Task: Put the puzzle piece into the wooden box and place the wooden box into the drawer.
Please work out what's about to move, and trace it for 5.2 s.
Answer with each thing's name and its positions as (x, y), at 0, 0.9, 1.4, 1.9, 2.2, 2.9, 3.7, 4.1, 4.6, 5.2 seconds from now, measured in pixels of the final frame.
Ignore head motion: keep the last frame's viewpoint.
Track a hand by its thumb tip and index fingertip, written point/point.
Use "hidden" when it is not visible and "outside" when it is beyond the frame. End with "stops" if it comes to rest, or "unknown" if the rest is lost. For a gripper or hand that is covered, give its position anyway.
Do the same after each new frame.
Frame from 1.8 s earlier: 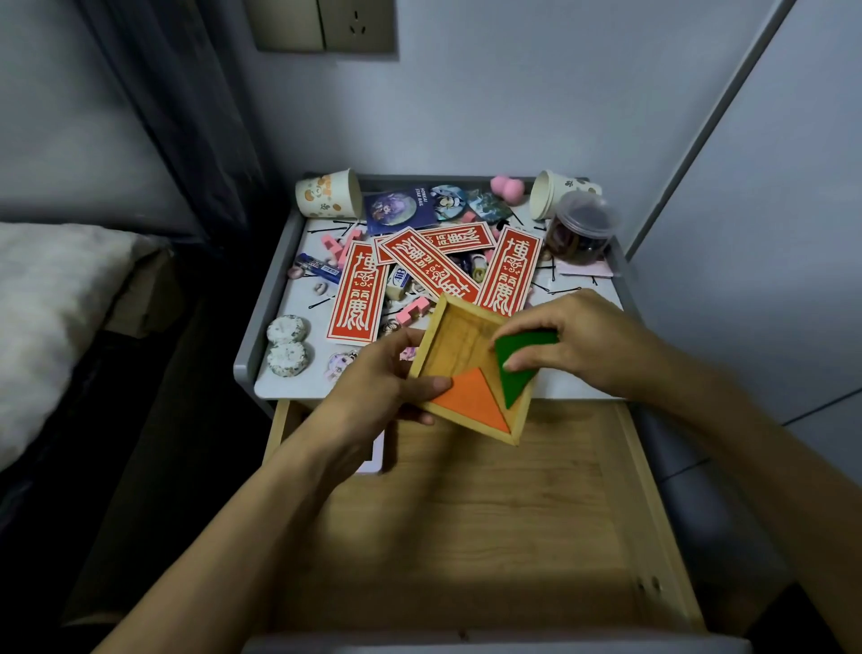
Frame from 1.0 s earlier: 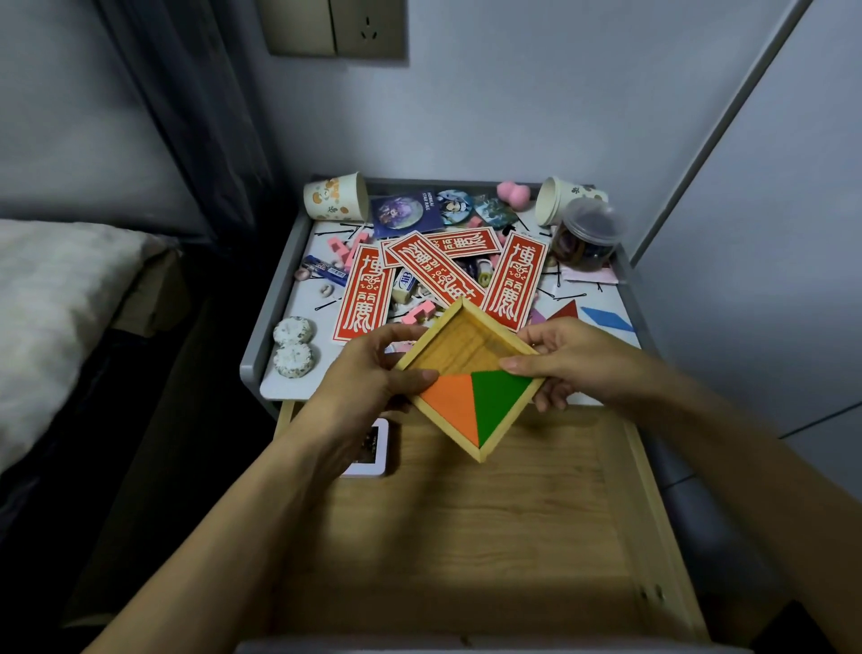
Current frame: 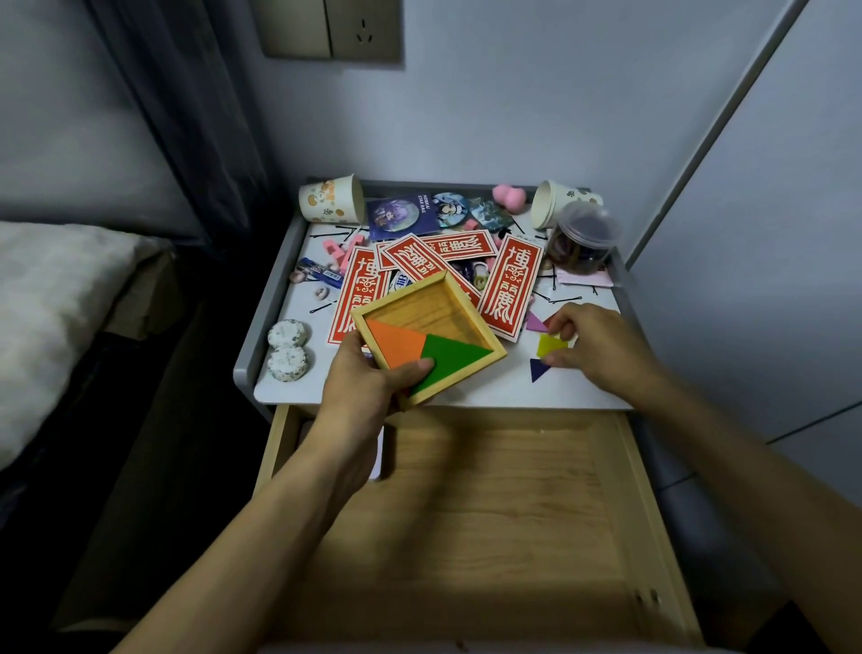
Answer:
square wooden tangram tray: (428, 338) (439, 337) (436, 348) (457, 365) (457, 364) (449, 377) (450, 380) (438, 375) (440, 374) (452, 380)
green triangle puzzle piece: (448, 359) (457, 360) (452, 376) (466, 396) (467, 395) (450, 409) (451, 412) (443, 405) (443, 406) (452, 411)
yellow square puzzle piece: (550, 347) (550, 347) (542, 352) (471, 343) (471, 356) (465, 370) (477, 377) (464, 372) (465, 372) (476, 377)
dark purple triangle puzzle piece: (537, 368) (557, 346) (557, 346) (495, 328) (495, 333) (492, 409) (492, 404) (481, 396) (483, 395) (495, 403)
pink triangle puzzle piece: (535, 322) (535, 322) (535, 322) hidden hidden hidden hidden (533, 318) (566, 302) (530, 323)
left hand: (430, 366)/(400, 327) (435, 375)/(415, 334) (439, 365)/(421, 336) (459, 386)/(438, 340) (454, 388)/(442, 345) (457, 375)/(431, 349) (457, 374)/(429, 345) (449, 370)/(420, 343) (448, 369)/(420, 344) (447, 363)/(439, 344)
right hand: (544, 359)/(549, 333) (541, 359)/(556, 334) (538, 361)/(555, 342) (475, 340)/(482, 330) (477, 341)/(478, 327) (475, 402)/(473, 391) (489, 342)/(478, 333) (520, 330)/(528, 309) (551, 315)/(557, 303) (602, 337)/(613, 328)

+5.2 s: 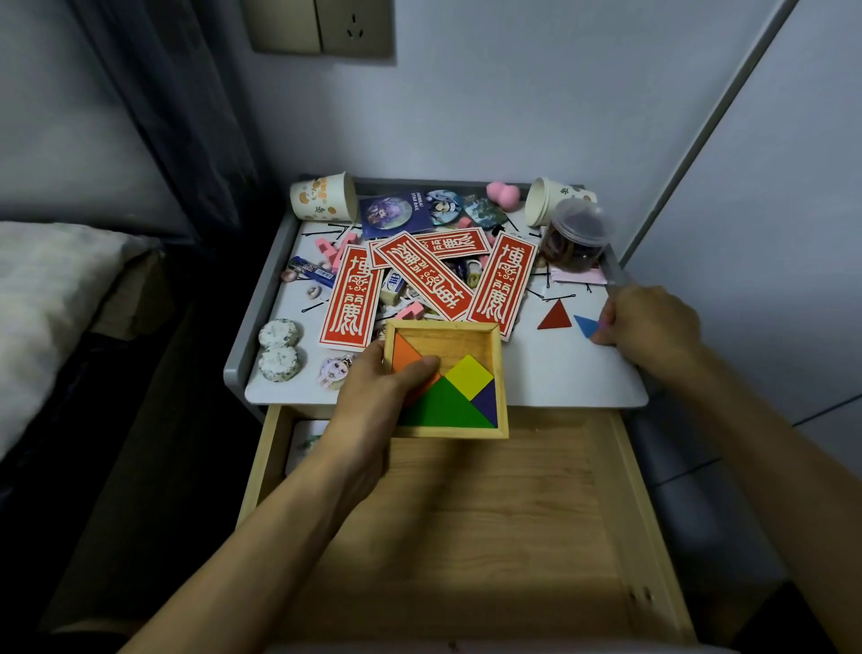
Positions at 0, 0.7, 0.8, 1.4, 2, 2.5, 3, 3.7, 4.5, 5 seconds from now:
square wooden tangram tray: (444, 379) (465, 398) (466, 398) (462, 402) (448, 397) (441, 393) (442, 393) (449, 402) (434, 375) (379, 522)
green triangle puzzle piece: (444, 410) (463, 432) (464, 432) (461, 436) (450, 431) (441, 425) (445, 426) (450, 436) (434, 408) (371, 567)
yellow square puzzle piece: (469, 376) (490, 401) (491, 399) (485, 406) (471, 391) (463, 387) (467, 387) (476, 398) (456, 371) (402, 514)
dark purple triangle puzzle piece: (488, 402) (507, 427) (508, 426) (507, 427) (494, 414) (487, 408) (489, 410) (494, 421) (479, 393) (424, 540)
pink triangle puzzle piece: (524, 320) (471, 352) (474, 349) (457, 386) (449, 379) (442, 374) (436, 373) (444, 382) (428, 358) (372, 504)
blue parallelogram puzzle piece: (590, 328) (442, 358) (442, 359) (432, 365) (421, 364) (411, 359) (416, 359) (428, 366) (411, 341) (352, 492)
red triangle puzzle piece: (555, 317) (555, 317) (555, 317) (555, 317) (551, 320) (552, 335) (524, 297) (475, 360) (458, 336) (402, 480)
left hand: (439, 362)/(431, 343) (459, 385)/(450, 352) (460, 382)/(452, 352) (439, 360)/(451, 354) (446, 373)/(440, 360) (440, 367)/(431, 354) (457, 389)/(429, 354) (465, 399)/(440, 359) (411, 404)/(392, 357) (270, 406)/(241, 400)
right hand: (596, 335)/(607, 326) (456, 370)/(451, 346) (459, 366)/(452, 339) (455, 375)/(447, 373) (548, 312)/(545, 291) (550, 351)/(555, 328) (517, 305)/(509, 294) (472, 363)/(454, 328) (472, 358)/(463, 358) (422, 513)/(425, 522)

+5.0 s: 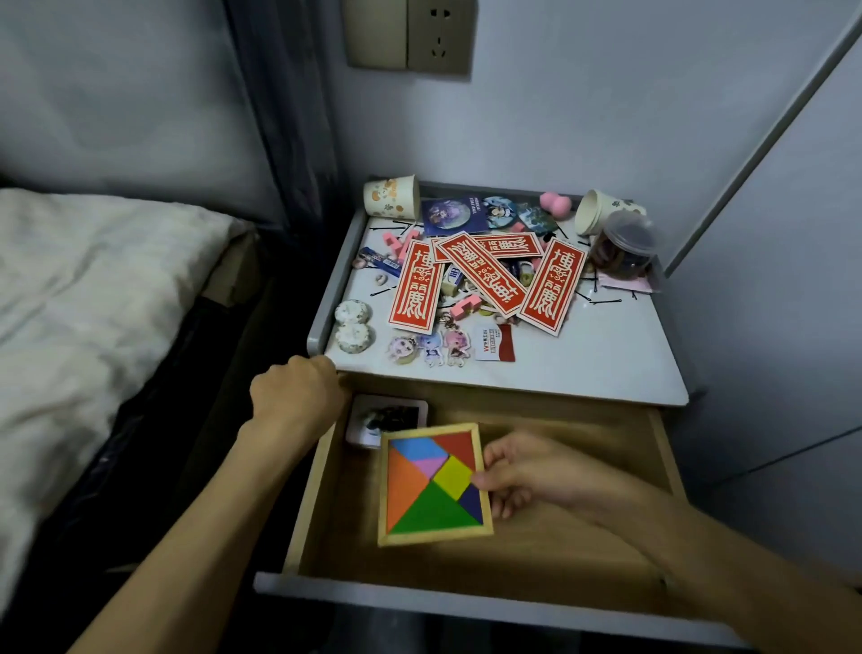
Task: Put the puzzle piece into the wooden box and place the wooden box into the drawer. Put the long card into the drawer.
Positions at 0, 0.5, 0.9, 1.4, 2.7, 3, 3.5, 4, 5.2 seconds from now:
square wooden tangram tray: (434, 483) (375, 502) stops
green triangle puzzle piece: (434, 512) (369, 526) stops
yellow square puzzle piece: (454, 477) (391, 501) stops
dark purple triangle puzzle piece: (473, 502) (402, 525) stops
pink triangle puzzle piece: (428, 467) (375, 487) stops
blue parallelogram puzzle piece: (418, 449) (374, 471) stops
red triangle puzzle piece: (458, 446) (405, 476) stops
long red card with white characters: (418, 285) (418, 285) (418, 285) (418, 285) (417, 286) (379, 248) (421, 266) (415, 363) (408, 312)
long red card with white characters: (483, 274) (483, 274) (483, 274) (483, 274) (490, 236) (490, 256) (476, 291) (506, 340) (421, 287)
long red card with white characters: (554, 285) (554, 285) (554, 285) (554, 285) (554, 285) (554, 285) (554, 285) (554, 285) (416, 265)
left hand: (337, 377)/(311, 370) (317, 410)/(320, 407) (319, 408)/(322, 405) (323, 405)/(320, 399) (406, 297)/(387, 275) (340, 270)/(338, 259) (365, 279)/(371, 280) (438, 354)/(430, 308) (402, 292)/(406, 297)
right hand: (471, 480)/(474, 487) (406, 498)/(405, 505) (403, 485)/(411, 512) (404, 474)/(421, 495) (486, 237)/(492, 226) (492, 252)/(494, 245) (462, 271)/(460, 280) (472, 322)/(465, 326) (456, 235)/(447, 229)

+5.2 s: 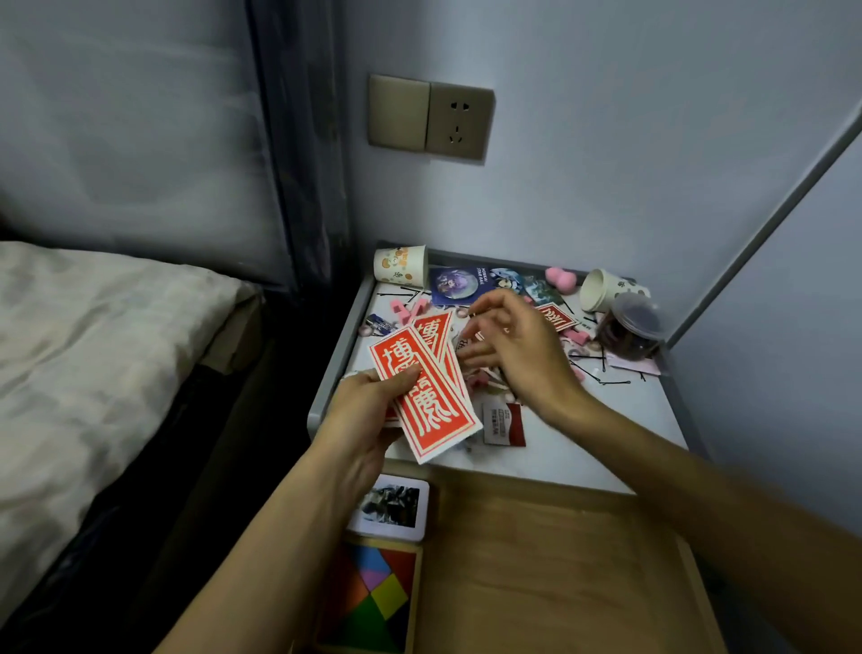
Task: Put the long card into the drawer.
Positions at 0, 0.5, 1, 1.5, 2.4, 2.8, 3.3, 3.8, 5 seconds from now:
long red card with white characters: (424, 392) (417, 383) (462, 397) (481, 431) (495, 471) (503, 452) (527, 410) (519, 405) (479, 432)
long red card with white characters: (439, 367) (408, 383) (443, 408) (470, 437) (513, 447) (519, 433) (538, 413) (531, 409) (488, 441)
long red card with white characters: (432, 340) (408, 310) (471, 310) (514, 343) (550, 386) (559, 370) (550, 417) (546, 414) (499, 451)
long red card with white characters: (545, 321) (510, 330) (539, 376) (599, 410) (618, 428) (616, 424) (590, 430) (593, 430) (527, 479)
left hand: (421, 373)/(423, 376) (411, 364)/(418, 364) (458, 376)/(468, 383) (492, 412)/(498, 415) (518, 443)/(518, 440) (525, 439)/(527, 440) (531, 479)/(535, 485) (511, 447)/(513, 451) (468, 434)/(466, 456)
right hand: (478, 318)/(470, 311) (529, 341)/(508, 336) (530, 353)/(531, 322) (576, 381)/(556, 376) (550, 394)/(588, 339) (534, 402)/(570, 341) (555, 376)/(574, 330) (523, 407)/(573, 337) (514, 438)/(501, 441)

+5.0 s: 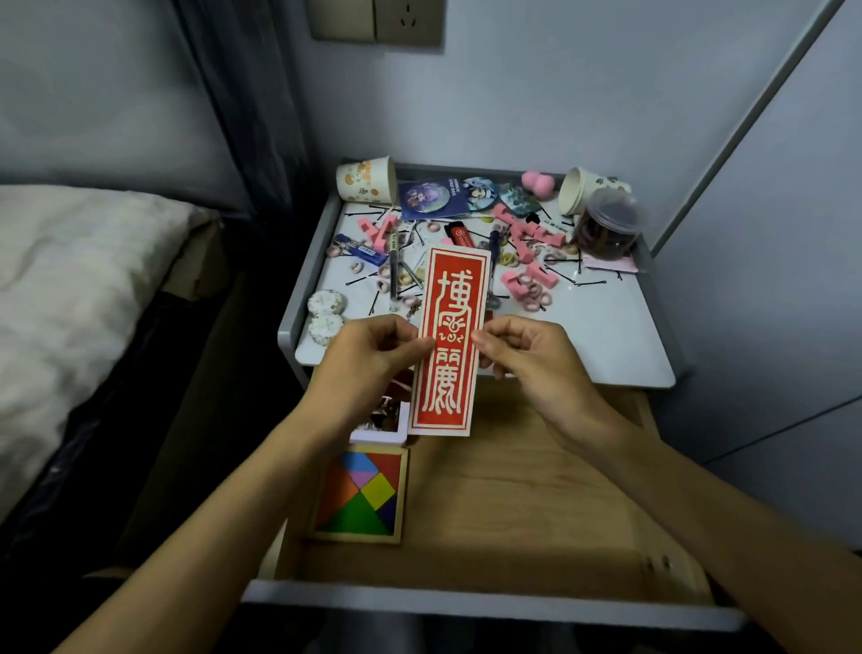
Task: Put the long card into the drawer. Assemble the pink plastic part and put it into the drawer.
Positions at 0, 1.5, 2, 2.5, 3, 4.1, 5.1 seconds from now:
long red card with white characters: (450, 340) (432, 468) stops
pink notched plastic bar: (385, 232) (385, 232) (385, 232) (385, 232) hidden (413, 305) (478, 342)
pink notched plastic bar: (521, 245) (521, 245) (521, 245) (521, 245) (521, 245) hidden (490, 310)
pink notched plastic bar: (508, 217) (508, 217) (508, 217) (508, 217) (500, 220) hidden (514, 279)
left hand: (427, 333)/(428, 355) (333, 408)/(322, 406) (376, 331)/(384, 334) (390, 216)/(383, 215) (402, 213)/(382, 205) (408, 286)/(408, 261) (465, 302)/(479, 311)
right hand: (476, 335)/(465, 340) (445, 458)/(452, 454) (465, 381)/(460, 382) (524, 218)/(523, 223) (507, 219)/(517, 222) (520, 241)/(524, 247) (492, 301)/(477, 315)

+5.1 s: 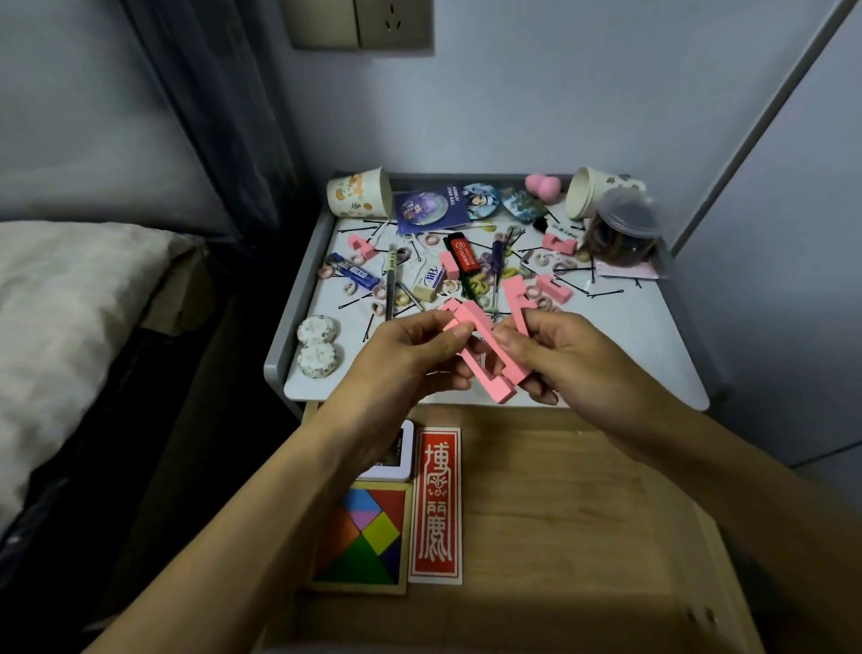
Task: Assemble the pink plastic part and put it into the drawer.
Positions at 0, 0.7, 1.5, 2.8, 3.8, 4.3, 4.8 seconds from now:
pink notched plastic bar: (481, 371) (461, 360) (465, 348) (466, 360) (481, 395) (492, 391) (476, 379)
pink notched plastic bar: (490, 340) (473, 340) (473, 323) (474, 335) (490, 371) (497, 366) (480, 353)
pink notched plastic bar: (517, 303) (514, 312) (508, 317) (543, 296) (538, 334) (498, 350) (483, 336)
left hand: (464, 329)/(481, 337) (434, 313)/(450, 318) (428, 304)/(444, 301) (445, 329)/(436, 335) (462, 362)/(458, 358) (469, 364)/(469, 353) (450, 348)/(457, 343)
right hand: (494, 328)/(477, 346) (497, 339)/(473, 343) (490, 346)/(480, 318) (522, 314)/(516, 334) (528, 308)/(524, 317) (498, 349)/(491, 331) (482, 398)/(475, 314)

